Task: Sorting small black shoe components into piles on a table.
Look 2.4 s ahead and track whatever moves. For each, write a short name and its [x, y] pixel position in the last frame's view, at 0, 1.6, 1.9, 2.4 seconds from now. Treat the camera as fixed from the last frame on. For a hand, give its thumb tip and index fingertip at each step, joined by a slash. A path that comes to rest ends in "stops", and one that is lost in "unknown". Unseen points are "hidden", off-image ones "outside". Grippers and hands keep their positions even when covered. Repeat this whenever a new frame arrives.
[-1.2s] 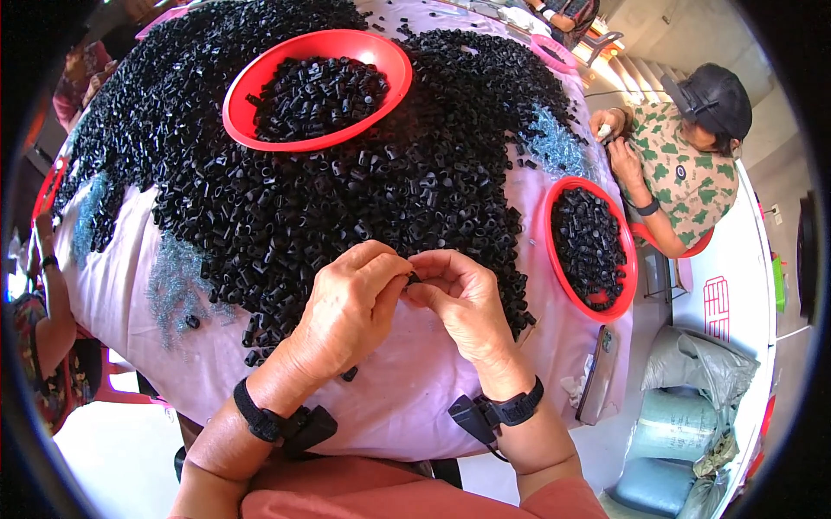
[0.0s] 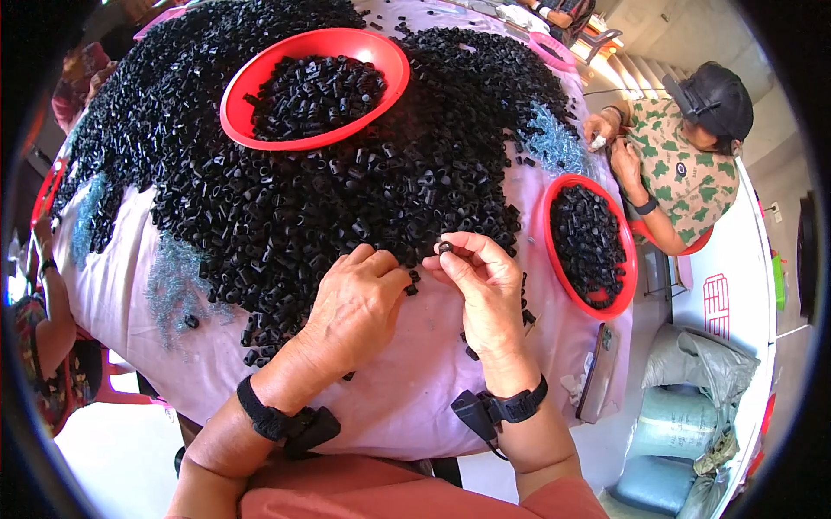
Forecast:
small black shoe component: [445, 248] [417, 265] [418, 262] [427, 264]
left hand: [396, 293]/[402, 281] [403, 261]/[413, 248] [410, 282]/[418, 245] [414, 292]/[422, 254]
right hand: [444, 254]/[443, 236] [410, 279]/[416, 257] [419, 273]/[428, 252] [416, 275]/[429, 256]

